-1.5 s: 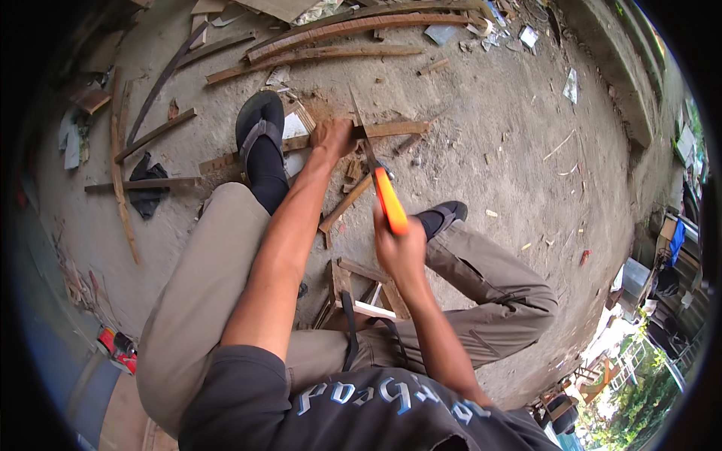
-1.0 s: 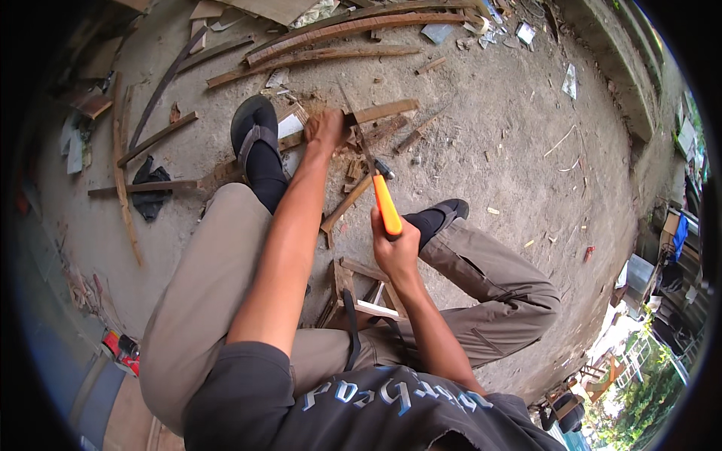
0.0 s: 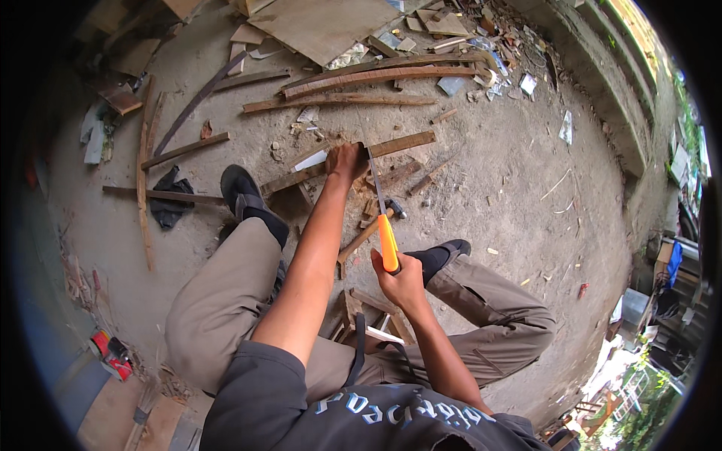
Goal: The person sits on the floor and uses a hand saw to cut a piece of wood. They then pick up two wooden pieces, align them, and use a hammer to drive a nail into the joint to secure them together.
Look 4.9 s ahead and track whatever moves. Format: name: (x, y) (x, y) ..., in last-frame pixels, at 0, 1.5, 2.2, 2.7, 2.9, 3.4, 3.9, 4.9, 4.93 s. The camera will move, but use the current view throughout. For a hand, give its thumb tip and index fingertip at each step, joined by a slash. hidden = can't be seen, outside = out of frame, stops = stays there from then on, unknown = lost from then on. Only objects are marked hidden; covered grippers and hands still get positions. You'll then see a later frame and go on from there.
hand saw with orange handle: (382, 216) (399, 230) (387, 224) (391, 246) (389, 215) (383, 195) (386, 199) (384, 194) (386, 201)
right hand: (375, 253)/(384, 265) (398, 277)/(402, 283) (384, 271)/(389, 272) (388, 291)/(391, 293) (387, 263)/(391, 266) (382, 240)/(387, 241) (384, 242)/(389, 250) (377, 234)/(386, 246) (380, 248)/(389, 259)

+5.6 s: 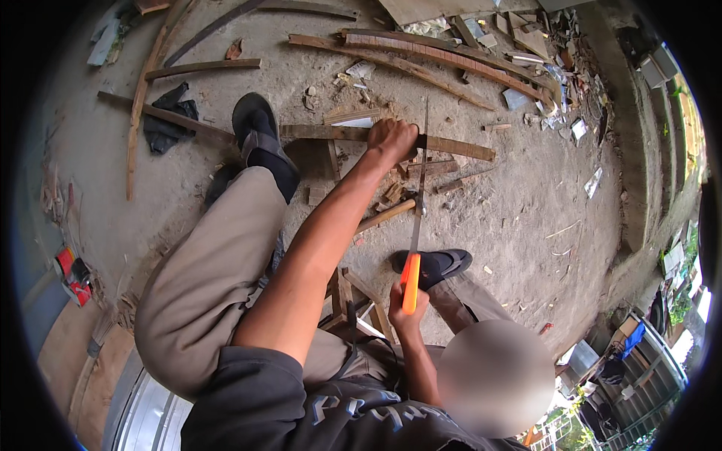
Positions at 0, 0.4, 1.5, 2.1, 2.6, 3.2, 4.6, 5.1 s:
hand saw with orange handle: (415, 239) (411, 247) (417, 162) (432, 225) (427, 222) (421, 231) (421, 228) (413, 147)
short dark wooden strip: (338, 133) (341, 133) (333, 123) (332, 127) (332, 126) (332, 128) (326, 127) (325, 127)
left hand: (389, 127)/(388, 137) (396, 135)/(388, 143) (407, 112)/(398, 110) (402, 108)/(399, 106) (409, 110)/(399, 109) (401, 109)/(386, 107) (403, 105)/(394, 101) (404, 102)/(393, 97)
right hand: (396, 275)/(401, 289) (389, 283)/(393, 295) (403, 211)/(409, 209) (419, 291)/(427, 285) (417, 279)/(420, 274) (409, 283)/(415, 277) (395, 306)/(415, 310) (402, 215)/(410, 207)

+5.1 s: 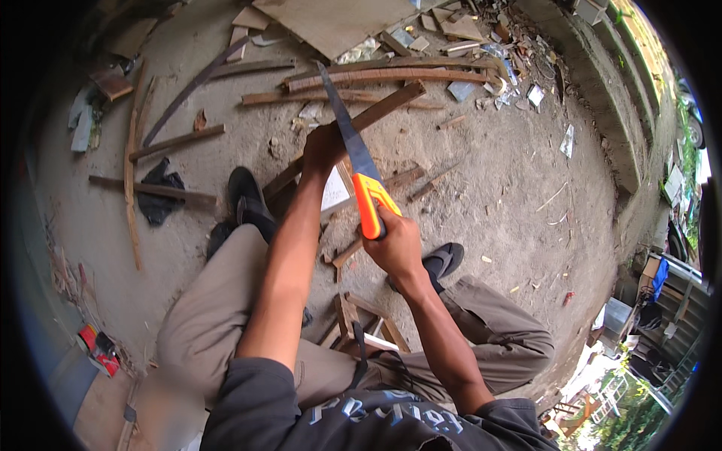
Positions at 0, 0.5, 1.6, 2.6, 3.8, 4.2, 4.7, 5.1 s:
hand saw with orange handle: (361, 167) (365, 174) (412, 225) (430, 196) stops
short dark wooden strip: (290, 171) (295, 176) (294, 176) (252, 211) (311, 202) (301, 204) (344, 167) (414, 107)
T-shaped wooden frame: (130, 158) (130, 158) (130, 158) (130, 158) (136, 151) (114, 148) hidden hidden
left hand: (350, 128)/(341, 126) (355, 135)/(346, 135) (356, 146)/(344, 141) (188, 164)/(222, 169) (148, 231)/(157, 245) (124, 238)/(141, 254) (88, 297)/(107, 298) (101, 288)/(121, 279)
right hand: (369, 229)/(374, 220) (367, 237)/(374, 230) (400, 265)/(406, 262) (260, 217)/(272, 188) (300, 208)/(300, 196) (290, 206)/(291, 191) (326, 100)/(325, 84) outside/(415, 13)

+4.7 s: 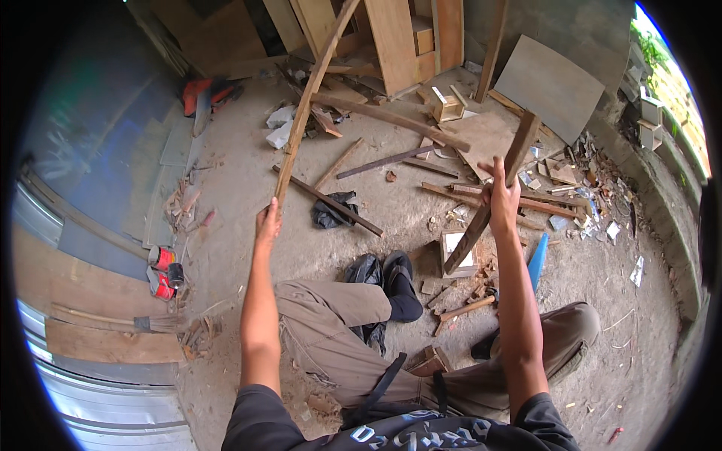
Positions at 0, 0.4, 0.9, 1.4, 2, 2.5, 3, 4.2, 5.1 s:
short dark wooden strip: (494, 194) (521, 174) (503, 189) (498, 212) (514, 214) (520, 216) (516, 213) (499, 217) (488, 242)
T-shaped wooden frame: (309, 96) (336, 70) (354, 114) (340, 173) (362, 178) (365, 178) (357, 176) (342, 178) (331, 193)
left hand: (274, 198)/(278, 216) (309, 195)/(320, 207) (246, 87)/(277, 97) (317, 121)/(313, 120) (376, 182)/(370, 176) (385, 188)/(377, 177) (379, 188)/(372, 176) (367, 192)/(358, 197) (354, 209)/(347, 206)
right hand: (497, 159)/(493, 163) (527, 133)/(523, 141) (503, 154)/(501, 162) (506, 173)/(499, 177) (516, 176)/(511, 181) (522, 178)/(516, 182) (518, 176)/(513, 181) (497, 196)/(498, 197) (476, 213)/(479, 211)

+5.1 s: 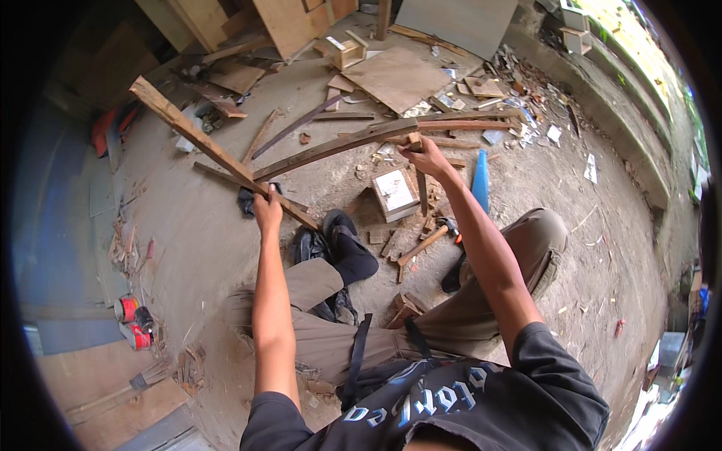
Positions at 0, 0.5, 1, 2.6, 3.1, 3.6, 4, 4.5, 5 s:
short dark wooden strip: (421, 175) (420, 202) (429, 207) (433, 201) (436, 199) (435, 199) (432, 200) stops
T-shaped wooden frame: (248, 177) (257, 188) (271, 186) (272, 187) (269, 197) (270, 190) (272, 190) (272, 191) (268, 196)
left hand: (273, 185)/(266, 185) (279, 192)/(276, 193) (291, 194)/(281, 194) (289, 193)/(280, 192) (288, 201)/(278, 200) (290, 197)/(282, 197) (292, 195)/(284, 194) (293, 197)/(283, 194) (291, 202)/(286, 209)
right hand: (400, 149)/(402, 146) (406, 165)/(408, 162) (418, 172)/(416, 167) (428, 170)/(433, 156) (452, 160)/(437, 171) (447, 159)/(439, 164) (449, 157)/(443, 170) (448, 156)/(439, 167) (442, 153)/(434, 165)

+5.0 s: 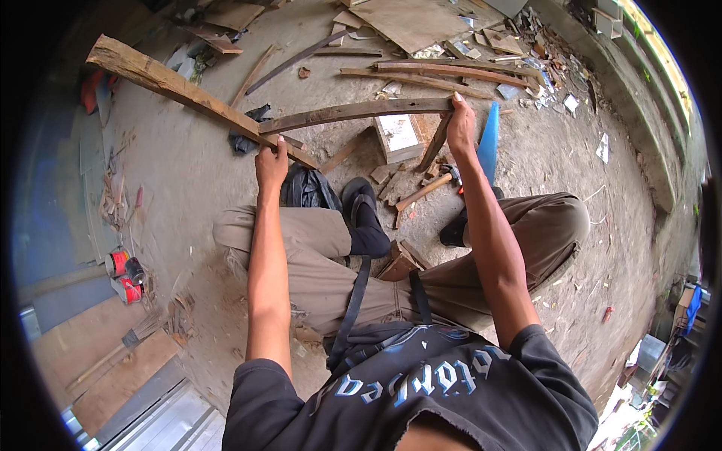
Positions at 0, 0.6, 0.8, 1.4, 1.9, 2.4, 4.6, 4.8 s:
T-shaped wooden frame: (257, 131) (258, 126) (256, 125) (259, 122) (255, 115) (259, 116) (259, 126) (258, 126)
left hand: (283, 138)/(279, 145) (288, 139)/(276, 140) (286, 140)/(267, 134) (404, 107)/(407, 88) (415, 94)/(396, 106) (415, 94)/(397, 108) (415, 109)/(397, 120) (414, 109)/(395, 119)
right hand: (456, 95)/(446, 107) (459, 96)/(446, 111) (455, 96)/(443, 110) (457, 98)/(447, 111) (454, 100)/(437, 112) (469, 104)/(436, 108) (449, 143)/(444, 122) (450, 140)/(444, 124)

